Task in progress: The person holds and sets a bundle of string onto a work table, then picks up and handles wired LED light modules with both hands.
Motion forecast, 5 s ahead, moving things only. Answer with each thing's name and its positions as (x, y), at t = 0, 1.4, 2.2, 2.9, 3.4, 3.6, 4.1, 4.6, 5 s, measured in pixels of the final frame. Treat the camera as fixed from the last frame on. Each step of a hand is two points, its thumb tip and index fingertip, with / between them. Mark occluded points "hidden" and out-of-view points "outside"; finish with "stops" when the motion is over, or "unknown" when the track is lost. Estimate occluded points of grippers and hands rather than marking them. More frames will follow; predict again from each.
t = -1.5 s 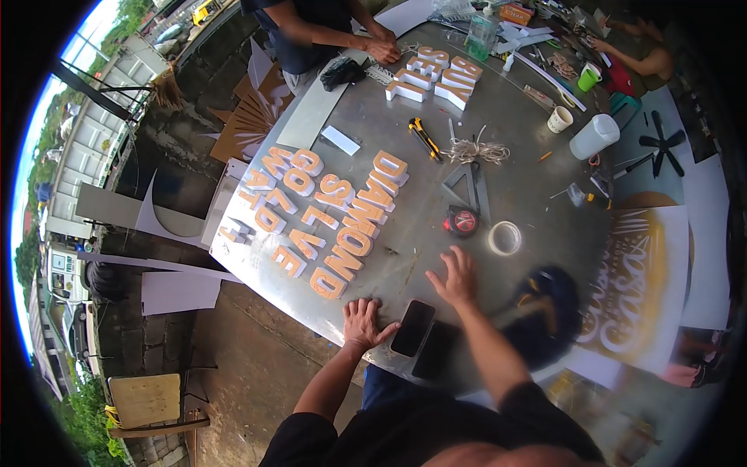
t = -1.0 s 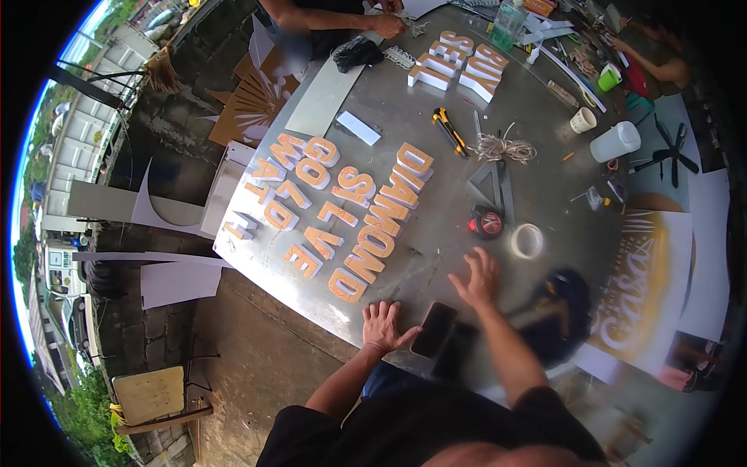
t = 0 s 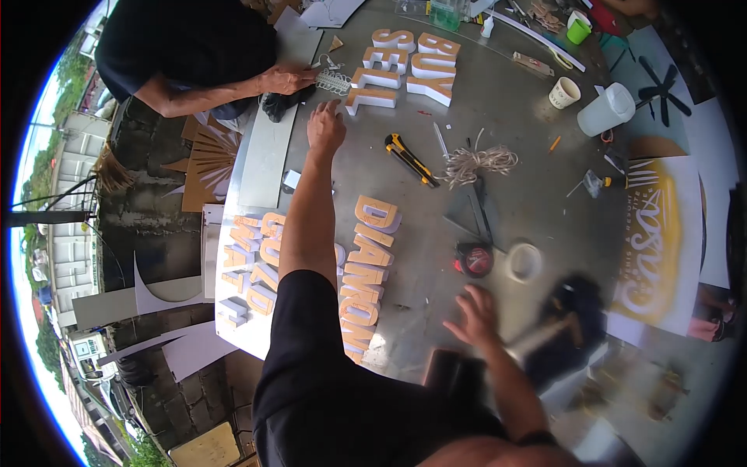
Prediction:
short white wired LED module string: hidden (328, 104) (316, 173) (343, 299) outside outside outside outside outside
left hand: (339, 114)/(339, 100) (343, 112)/(342, 100) (312, 161)/(318, 163) (341, 313)/(342, 275) outside outside outside outside outside
right hand: (445, 323)/(460, 298) (445, 321)/(459, 296) (446, 319)/(459, 297) (446, 318)/(459, 296) (449, 422)/(441, 390) outside outside outside outside

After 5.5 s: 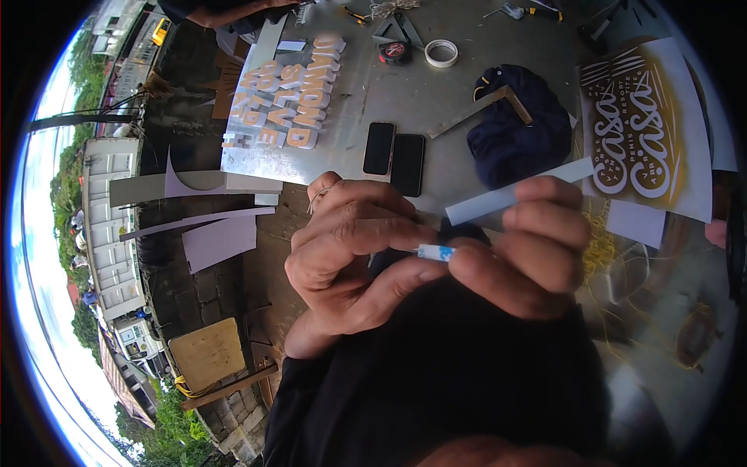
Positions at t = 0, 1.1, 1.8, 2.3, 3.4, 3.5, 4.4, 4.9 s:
short white wired LED module string: (437, 252) (429, 164) (427, 138) (413, 132) (422, 136) (428, 139) (421, 111) (343, 103)
left hand: (449, 274)/(426, 234) (389, 189)/(389, 167) (360, 156)/(361, 142) (343, 145)/(348, 136) (380, 151)/(375, 144) (380, 154)/(377, 146) (362, 135)/(345, 110) (309, 108)/(301, 96)
right hand: (444, 254)/(459, 262) (469, 157)/(478, 150) (461, 143)/(463, 135) (433, 136)/(434, 129) (441, 145)/(439, 142) (445, 142)/(445, 140) (433, 112)/(438, 99) (353, 105)/(360, 98)

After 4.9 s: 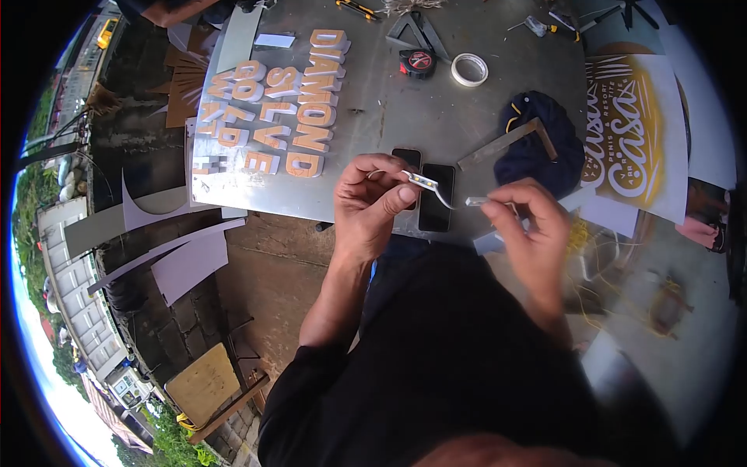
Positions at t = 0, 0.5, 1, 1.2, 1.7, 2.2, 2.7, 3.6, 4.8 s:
short white wired LED module string: (473, 201) (428, 176) (398, 189) (391, 191) (404, 192) (415, 156) (382, 171) (326, 196) (330, 203)
left hand: (412, 191)/(394, 168) (350, 164)/(326, 150) (312, 148)/(297, 137) (311, 152)/(292, 143) (320, 184)/(326, 137) (406, 233)/(409, 208) (375, 222)/(382, 202) (317, 203)/(326, 187) (317, 209)/(333, 188)
right hand: (482, 203)/(494, 196) (444, 185)/(456, 175) (411, 204)/(409, 181) (406, 202)/(400, 184) (423, 195)/(410, 185) (421, 175)/(420, 171) (377, 194)/(384, 186) (344, 219)/(344, 202) (352, 232)/(361, 226)

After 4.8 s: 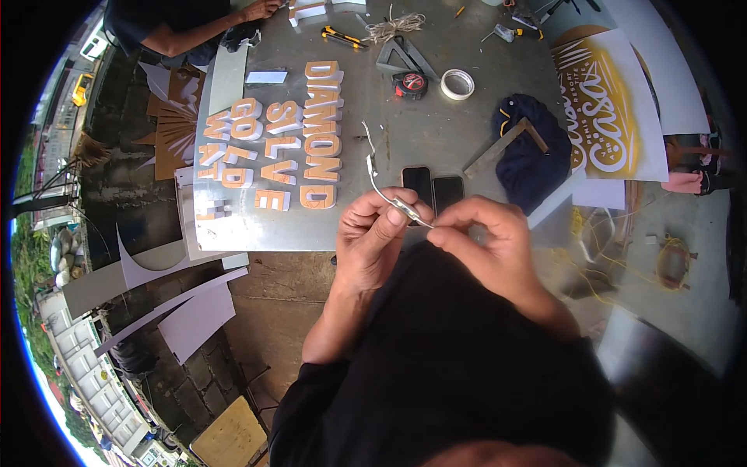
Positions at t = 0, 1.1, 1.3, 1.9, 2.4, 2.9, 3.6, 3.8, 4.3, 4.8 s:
short white wired LED module string: (405, 209) (400, 197) (402, 192) (389, 204) (382, 206) (372, 204) (376, 197) (397, 193) (535, 234) (617, 296)
left hand: (393, 215)/(406, 194) (402, 205)/(403, 194) (406, 203)/(407, 192) (388, 201)/(393, 195) (367, 197)/(377, 190) (330, 190)/(343, 180) (332, 180)/(346, 173) (350, 170)/(362, 166) (526, 205)/(526, 201) (626, 282)/(624, 280)
right hand: (430, 233)/(436, 226) (429, 206)/(425, 209) (424, 207)/(421, 211) (414, 220)/(421, 221) (411, 224)/(409, 227) (407, 231)/(407, 231) (431, 225)/(426, 216) (448, 227)/(444, 216) (547, 272)/(537, 271) (607, 324)/(603, 322)

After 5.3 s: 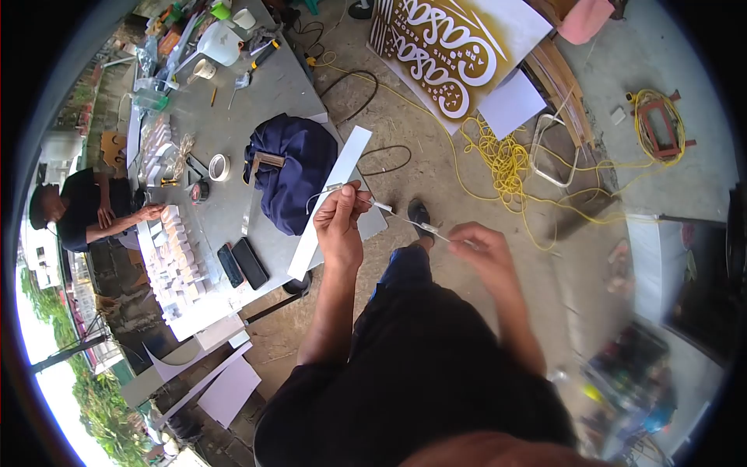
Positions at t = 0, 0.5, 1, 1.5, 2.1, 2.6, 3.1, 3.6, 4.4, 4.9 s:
short white wired LED module string: (383, 207) (327, 146) (329, 117) (341, 64) (295, 68) (237, 142) (231, 151) hidden hidden (231, 153)
left hand: (343, 189)/(356, 185) (280, 139)/(293, 133) (301, 107)/(310, 105) (311, 64)/(331, 51) (294, 43)/(293, 46) (238, 129)/(236, 130) (234, 137)/(232, 145) unknown
right hand: (449, 246)/(450, 241) (396, 128)/(398, 129) (349, 81)/(349, 82) (359, 34)/(361, 35) (353, 24)/(345, 23) (405, 54)/(403, 52) (427, 55)/(428, 54) (410, 54)/(412, 54) (419, 56)/(425, 57) (421, 45)/(425, 46)

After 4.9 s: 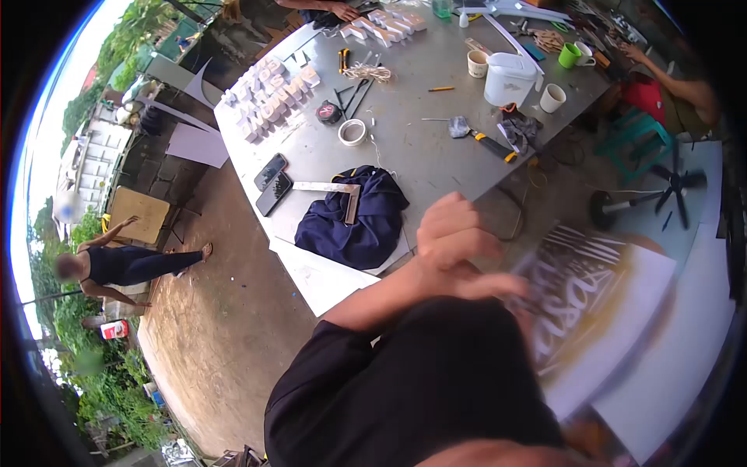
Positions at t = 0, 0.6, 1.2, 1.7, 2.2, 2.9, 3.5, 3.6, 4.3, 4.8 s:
left hand: (517, 300)/(498, 250) (453, 224)/(443, 189) (451, 240)/(443, 189) unknown

